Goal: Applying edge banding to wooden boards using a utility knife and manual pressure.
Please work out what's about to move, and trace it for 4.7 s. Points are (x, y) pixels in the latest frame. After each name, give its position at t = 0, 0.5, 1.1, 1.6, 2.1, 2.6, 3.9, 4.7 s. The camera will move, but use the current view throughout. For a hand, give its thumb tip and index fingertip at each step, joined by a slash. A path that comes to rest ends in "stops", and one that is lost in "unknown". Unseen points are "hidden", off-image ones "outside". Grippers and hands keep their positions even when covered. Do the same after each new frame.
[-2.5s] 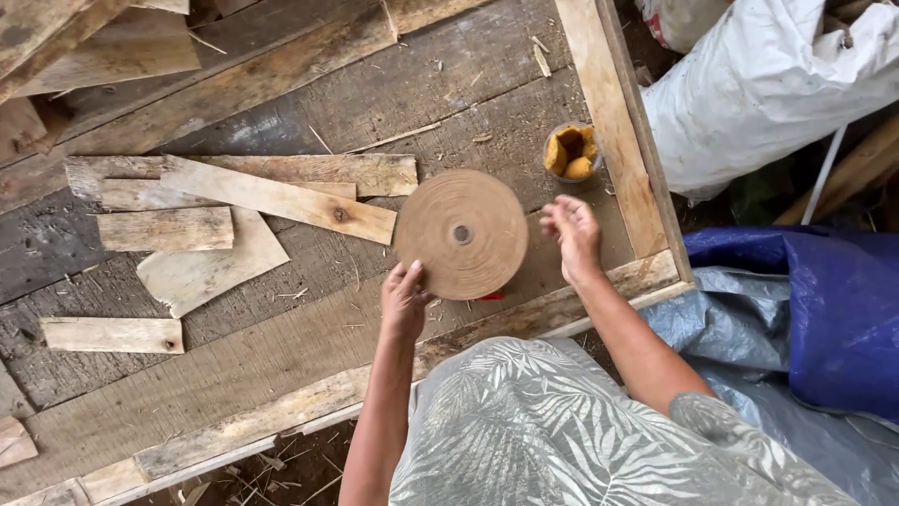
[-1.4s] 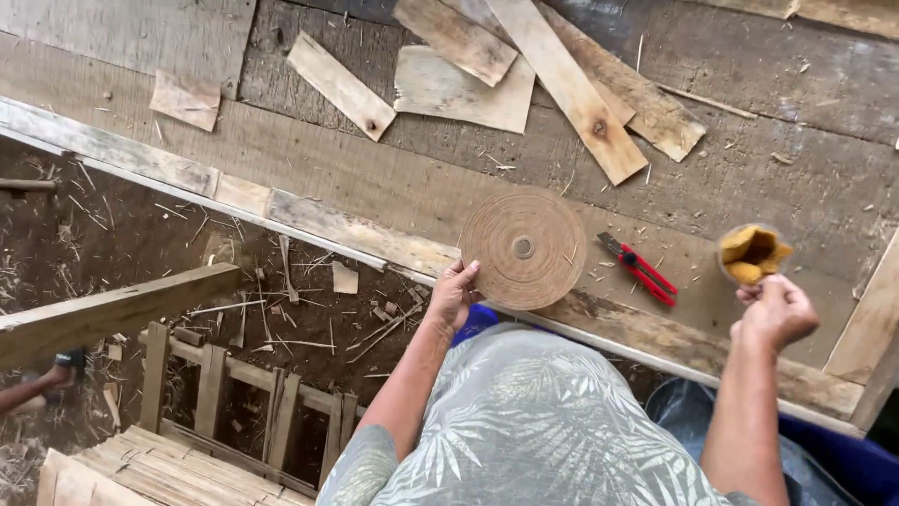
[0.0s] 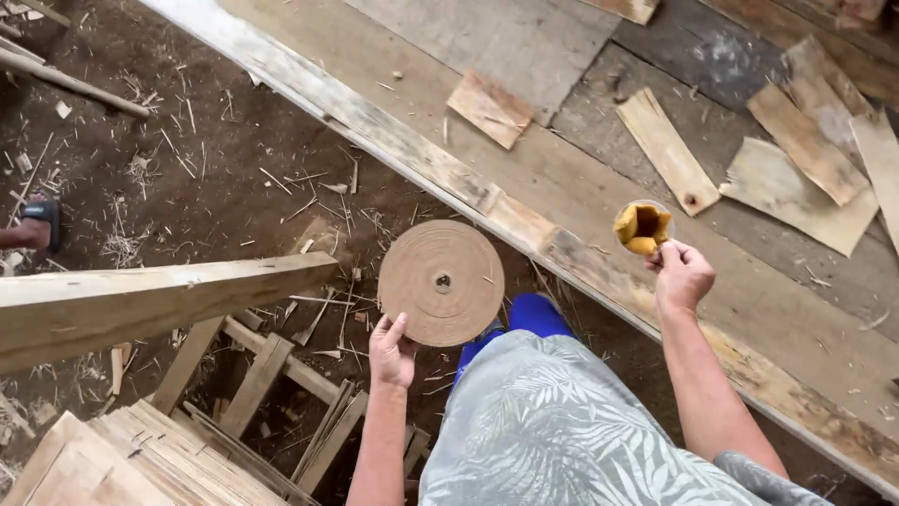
brown tape roll: (442, 282) (365, 207) (303, 62) (331, 8) outside stops
plastic cup with yellow sponge: (643, 226) (550, 115) (462, 32) (448, 37) stops
left hand: (404, 311)/(403, 299) (331, 238)/(329, 227) (261, 88)/(266, 83) (297, 12)/(303, 16) outside/(283, 12) outside outside outside
right hand: (666, 243)/(665, 239) (569, 128)/(565, 128) (478, 52)/(479, 51) (466, 64)/(473, 63) outside outside outside outside

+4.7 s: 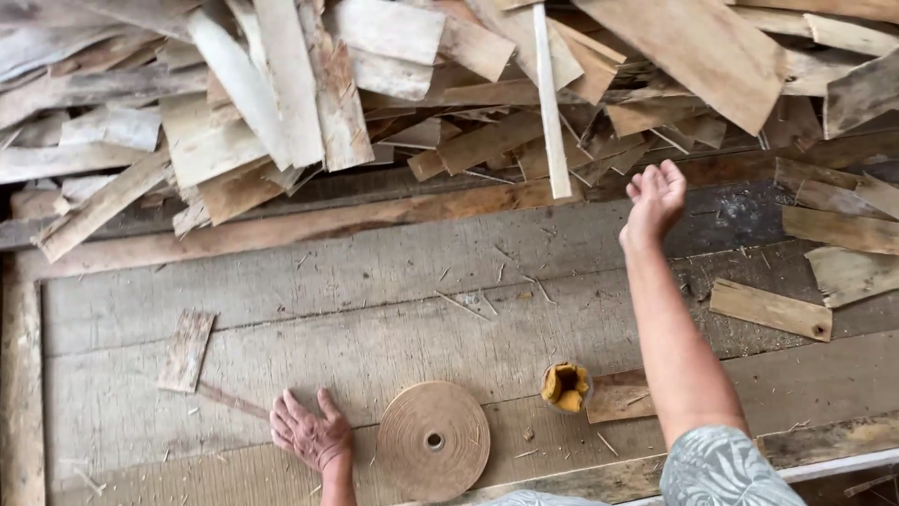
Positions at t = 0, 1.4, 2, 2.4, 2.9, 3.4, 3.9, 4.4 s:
long narrow stained veneer strip: hidden (623, 6) (623, 6) (574, 86) (649, 57) (585, 139) (675, 79) (764, 20)
wide notched veneer board: (688, 49) (499, 191) (444, 224) (438, 221) (382, 194) (381, 247) (390, 257) (402, 273)
thin white veneer strip: (549, 98) (549, 98) (549, 98) (549, 98) (549, 98) (549, 98) (583, 84) hidden
left hand: (321, 390)/(283, 390) (370, 352)/(364, 326) (443, 310)/(423, 279) (440, 334)/(423, 305) (419, 351)/(401, 328) (446, 377)/(432, 369) (454, 387)/(446, 381) (490, 391)/(486, 382)
right hand: (654, 171)/(666, 163) (519, 383)/(510, 385) (596, 336)/(586, 334) (478, 157)/(481, 156) (618, 96)/(621, 100) (603, 45)/(609, 45) (560, 119)/(584, 82) outside/(640, 9)

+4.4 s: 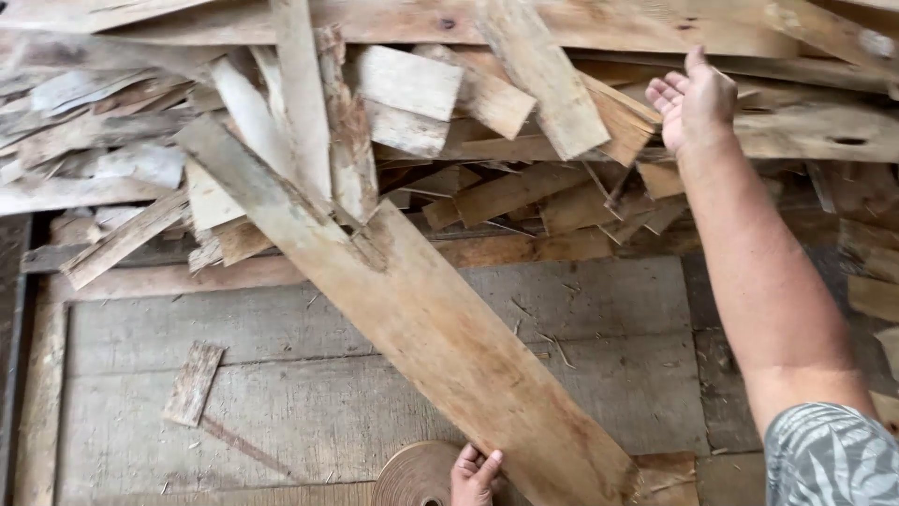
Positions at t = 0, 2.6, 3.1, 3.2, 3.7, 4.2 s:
wide notched veneer board: (414, 316) (423, 347) (426, 423) stops
large veneer sheet with dark knot: (435, 22) hidden hidden hidden (443, 459) (415, 369)
left hand: (499, 452)/(495, 440) (450, 446)/(439, 420) (467, 438)/(443, 393) (482, 425)/(465, 360) (325, 432)/(332, 411) outside/(226, 497)

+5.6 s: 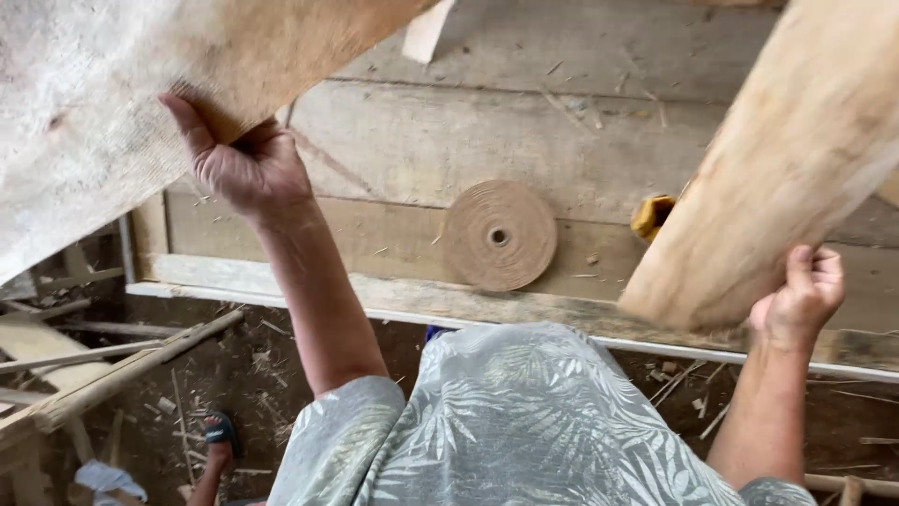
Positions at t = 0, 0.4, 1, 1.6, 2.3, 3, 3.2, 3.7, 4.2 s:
wide notched veneer board: (787, 155) (555, 108) (369, 135) (310, 109) stops
large veneer sheet with dark knot: (239, 63) (47, 123) (241, 80) (356, 120) (361, 130) (344, 87) (370, 53) outside (449, 0)
pale narrow veneer slat: (428, 28) (428, 28) outside outside outside hidden hidden hidden hidden
left hand: (167, 111)/(170, 87) outside (16, 193)/(22, 184) (155, 139)/(168, 129) (168, 141)/(181, 129) (137, 125)/(152, 106) (205, 112)/(216, 97) (303, 61)/(284, 39) (306, 81)/(282, 70)
right hand: (802, 247)/(803, 253) (544, 173)/(554, 179) (416, 111)/(412, 106) (429, 1)/outside outside outside (466, 156)/(445, 133) (576, 36)/(594, 29) (595, 56)/(611, 51)

